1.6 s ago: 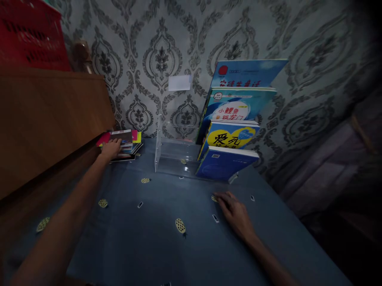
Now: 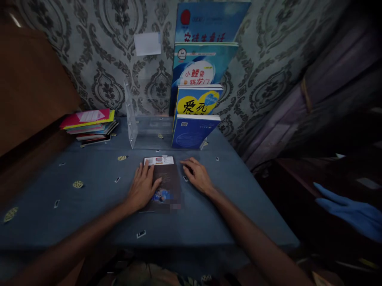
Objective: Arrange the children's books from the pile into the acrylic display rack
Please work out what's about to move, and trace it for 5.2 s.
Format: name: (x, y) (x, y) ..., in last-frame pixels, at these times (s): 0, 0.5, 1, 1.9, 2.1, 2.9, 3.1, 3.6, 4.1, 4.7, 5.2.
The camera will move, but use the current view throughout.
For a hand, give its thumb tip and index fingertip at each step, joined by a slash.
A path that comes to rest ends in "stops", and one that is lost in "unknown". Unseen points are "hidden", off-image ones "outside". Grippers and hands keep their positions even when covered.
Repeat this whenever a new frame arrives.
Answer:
dark blue illustrated book with gold title and brown back: (160, 183) (173, 185) (172, 184) (169, 183) (169, 182) (172, 184) (172, 183) (175, 182) (177, 181) (177, 182) (172, 183)
left hand: (158, 178)/(154, 165) (155, 169)/(159, 159) (152, 168)/(158, 160) (156, 164)/(161, 159) (157, 165)/(161, 159) (174, 167)/(179, 162) (179, 167)/(186, 162) (178, 174)/(189, 173) (178, 194)/(192, 196) (175, 185)/(189, 183) (161, 157)/(165, 151)
right hand: (184, 166)/(177, 163) (178, 168)/(172, 165) (166, 170)/(161, 162) (178, 167)/(171, 160) (182, 167)/(176, 161) (190, 163)/(183, 154) (191, 162)/(185, 151) (190, 164)/(182, 154) (189, 164)/(182, 156) (186, 166)/(181, 158) (161, 170)/(154, 167)

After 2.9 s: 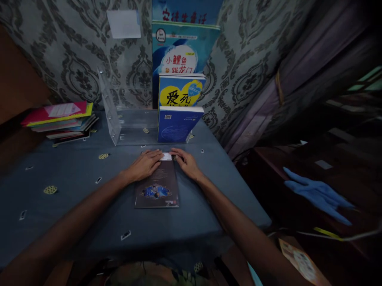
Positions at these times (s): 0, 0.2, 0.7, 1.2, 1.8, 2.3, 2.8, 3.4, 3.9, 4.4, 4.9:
dark blue illustrated book with gold title and brown back: (158, 180) (157, 180) (157, 178) (158, 176) (158, 177) (158, 179) (155, 177) (155, 177) (155, 179) (158, 179) (149, 251)
left hand: (160, 162)/(166, 156) (165, 162)/(172, 156) (164, 169)/(175, 167) (165, 189)/(179, 190) (160, 181)/(174, 177) (146, 153)/(151, 146) (146, 154)/(152, 148) (146, 157)/(153, 151) (146, 157)/(154, 151) (145, 158)/(154, 152) (143, 205)/(158, 197)
right hand: (176, 156)/(169, 148) (177, 156)/(171, 145) (176, 157)/(168, 148) (175, 158)/(168, 150) (172, 160)/(167, 152) (147, 166)/(140, 164) (140, 195)/(130, 193) (150, 223)/(136, 205) (169, 208)/(159, 188) (162, 164)/(158, 154) (183, 261)/(167, 219)

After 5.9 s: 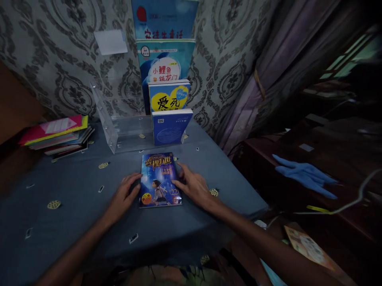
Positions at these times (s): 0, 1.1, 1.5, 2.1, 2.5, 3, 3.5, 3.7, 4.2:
left hand: (140, 183)/(143, 175) (153, 165)/(155, 159) (165, 158)/(172, 154) (162, 157)/(167, 147) (165, 160)/(170, 154) (172, 192)/(182, 190) (163, 175)/(170, 169) (144, 151)/(150, 151) (142, 151)/(149, 152)
right hand: (173, 180)/(174, 162) (171, 169)/(167, 159) (171, 170)/(167, 160) (171, 158)/(164, 154) (176, 157)/(168, 150) (175, 157)/(167, 150) (171, 158)/(166, 150) (169, 160)/(164, 154) (141, 188)/(134, 183)

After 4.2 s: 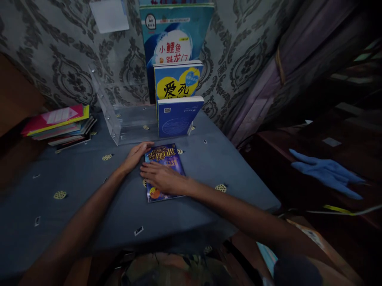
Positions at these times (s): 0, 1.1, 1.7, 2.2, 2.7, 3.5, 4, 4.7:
dark blue illustrated book with gold title and brown back: (164, 172) (166, 173) (165, 172) (167, 173) (160, 139) (165, 179) stops
left hand: (146, 144)/(154, 145) (150, 152)/(151, 147) (146, 147)/(142, 142) (150, 142)/(155, 146) unknown
right hand: (145, 182)/(138, 176) (171, 154)/(170, 144) (173, 155)/(168, 145) (171, 153)/(171, 141) (170, 122)/(165, 118) (170, 205)/(151, 184) (152, 165)/(150, 152) (183, 239)/(171, 193)

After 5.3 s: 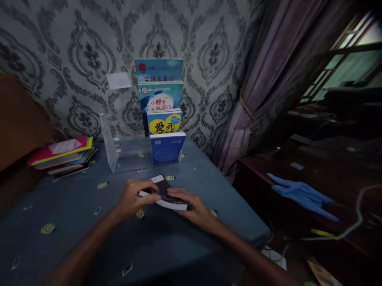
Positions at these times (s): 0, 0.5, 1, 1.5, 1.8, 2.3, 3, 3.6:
dark blue illustrated book with gold title and brown back: (164, 195) (149, 169) (149, 197) (152, 201) (152, 201) (151, 200) (150, 196) (149, 197)
left hand: (161, 193)/(158, 196) (136, 136)/(142, 152) (134, 157)/(136, 166) (136, 187)/(139, 181) (151, 180)/(155, 175) (156, 183)/(163, 179) (161, 224)/(173, 220) (135, 198)/(141, 192)
right hand: (172, 211)/(165, 194) (159, 172)/(160, 175) (157, 182)/(158, 186) (162, 186)/(159, 178) (163, 185)/(158, 178) (166, 180)/(160, 174) (166, 181)/(160, 176) (146, 211)/(137, 202)

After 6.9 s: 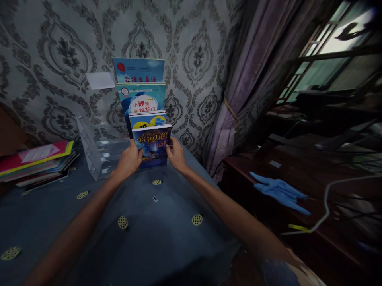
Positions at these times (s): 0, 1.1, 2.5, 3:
left hand: (141, 150)/(137, 143) (141, 154)/(136, 154) (137, 157)/(135, 155) (79, 166)/(82, 162)
right hand: (167, 145)/(164, 139) (166, 152)/(164, 141) (164, 155)/(164, 143) (154, 176)/(154, 163)

